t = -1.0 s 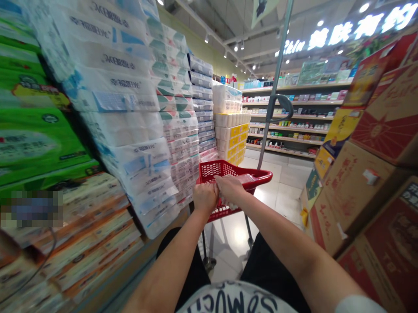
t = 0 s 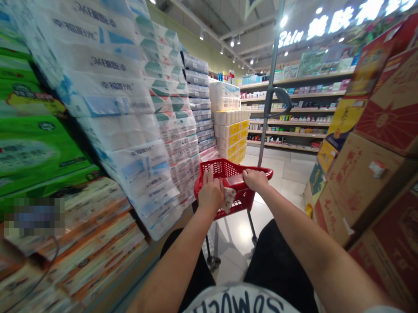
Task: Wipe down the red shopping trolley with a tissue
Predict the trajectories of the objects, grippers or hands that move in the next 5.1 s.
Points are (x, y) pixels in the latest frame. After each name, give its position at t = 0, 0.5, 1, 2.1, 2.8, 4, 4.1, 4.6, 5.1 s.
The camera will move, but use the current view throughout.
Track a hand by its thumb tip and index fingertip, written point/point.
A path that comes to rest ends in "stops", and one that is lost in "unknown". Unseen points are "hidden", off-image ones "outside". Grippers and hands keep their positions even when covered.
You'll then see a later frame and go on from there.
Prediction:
white patterned tissue: (227, 198) (221, 202) (223, 201) (224, 196) (210, 203) (219, 200) (220, 200) (214, 196) (214, 197)
left hand: (222, 183)/(220, 181) (227, 182)/(218, 188) (226, 182)/(219, 188) (225, 186)/(219, 187) (207, 184)/(207, 190) (220, 187)/(215, 188) (222, 188)/(216, 188) (216, 183)/(211, 188) (217, 187)/(212, 185)

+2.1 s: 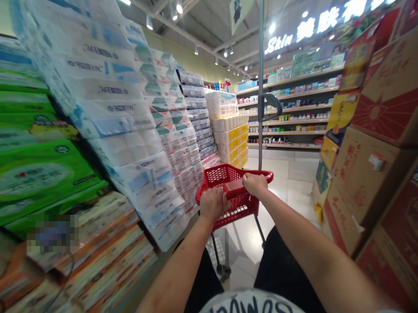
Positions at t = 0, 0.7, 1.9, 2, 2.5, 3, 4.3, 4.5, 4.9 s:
red shopping trolley: (231, 193) (232, 194) (233, 194) (233, 194) (229, 194) (227, 195) (221, 196) stops
white patterned tissue: (225, 201) (212, 209) (221, 205) (221, 205) (215, 202) (216, 203) (229, 199) (223, 194) (223, 198)
left hand: (225, 191)/(220, 192) (207, 191)/(208, 196) (220, 193)/(216, 194) (222, 193)/(217, 193) (216, 189)/(212, 194) (217, 193)/(213, 191) (229, 175)/(224, 165) (206, 173)/(208, 164) (207, 189)/(205, 196)
right hand: (245, 176)/(245, 182) (245, 177)/(245, 181) (247, 177)/(247, 182) (246, 177)/(246, 182) (240, 181)/(243, 184) (237, 180)/(240, 184) (233, 176)/(233, 173) (222, 174)/(223, 170) (217, 186)/(219, 188)

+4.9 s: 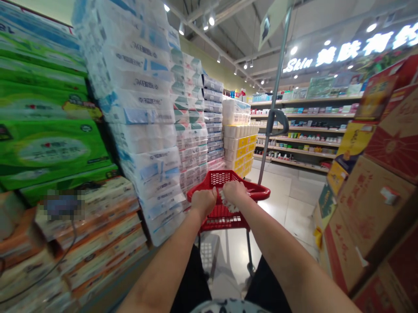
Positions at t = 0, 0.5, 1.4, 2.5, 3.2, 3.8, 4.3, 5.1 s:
white patterned tissue: (229, 202) (226, 203) hidden (232, 202) (237, 202) (244, 200) (251, 200) (264, 200)

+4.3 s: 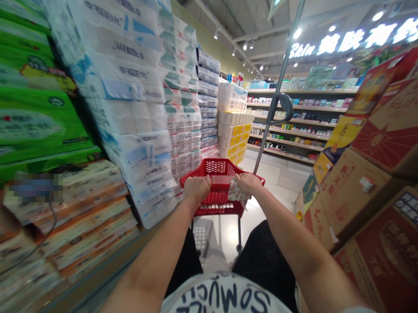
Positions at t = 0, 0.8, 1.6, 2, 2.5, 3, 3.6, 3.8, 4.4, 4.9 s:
white patterned tissue: (243, 187) (255, 187) (252, 179) (248, 185) (247, 192) (247, 193) (234, 187) (236, 194) (227, 192) (231, 192)
left hand: (210, 176)/(205, 184) (211, 175)/(207, 184) (211, 175)/(207, 183) (213, 175)/(210, 184) (217, 176)/(214, 184) (218, 176)/(214, 184) (218, 176)/(214, 184) (218, 176)/(214, 184) (218, 177)/(215, 184) (218, 177)/(216, 177)

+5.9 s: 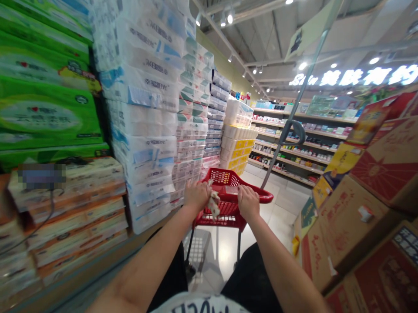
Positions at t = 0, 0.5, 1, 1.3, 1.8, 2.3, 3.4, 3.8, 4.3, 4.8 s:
white patterned tissue: (214, 203) (207, 204) (211, 201) (209, 199) (207, 202) (207, 202) (224, 197) (229, 188) (222, 195) (218, 192)
left hand: (212, 189)/(210, 189) (208, 191)/(210, 185) (211, 191)/(212, 185) (208, 190)/(210, 184) (206, 190)/(209, 184) (206, 192)/(210, 184) (213, 171)/(226, 175) (207, 183)/(206, 190) stops
right hand: (240, 191)/(237, 186) (239, 189)/(236, 184) (237, 189)/(236, 184) (237, 190)/(236, 184) (234, 190)/(233, 184) (234, 190)/(233, 184) (228, 188)/(225, 179) (230, 186)/(228, 184) (225, 190)/(220, 183) (224, 193)/(218, 185)

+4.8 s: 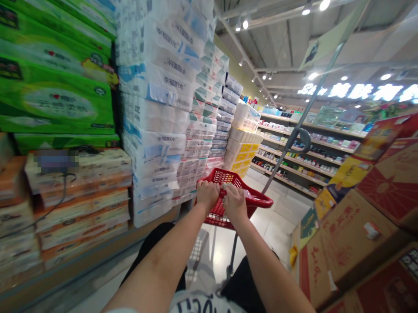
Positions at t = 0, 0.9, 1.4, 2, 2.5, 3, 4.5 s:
white patterned tissue: (225, 195) (231, 200) (238, 207) (231, 205) (241, 208) (245, 209) (222, 195)
right hand: (232, 196)/(226, 188) (240, 200)/(235, 191) (246, 201)/(241, 191) (238, 199)/(233, 188) (243, 198)/(239, 189) (246, 199)/(242, 190) (229, 201)/(222, 191)

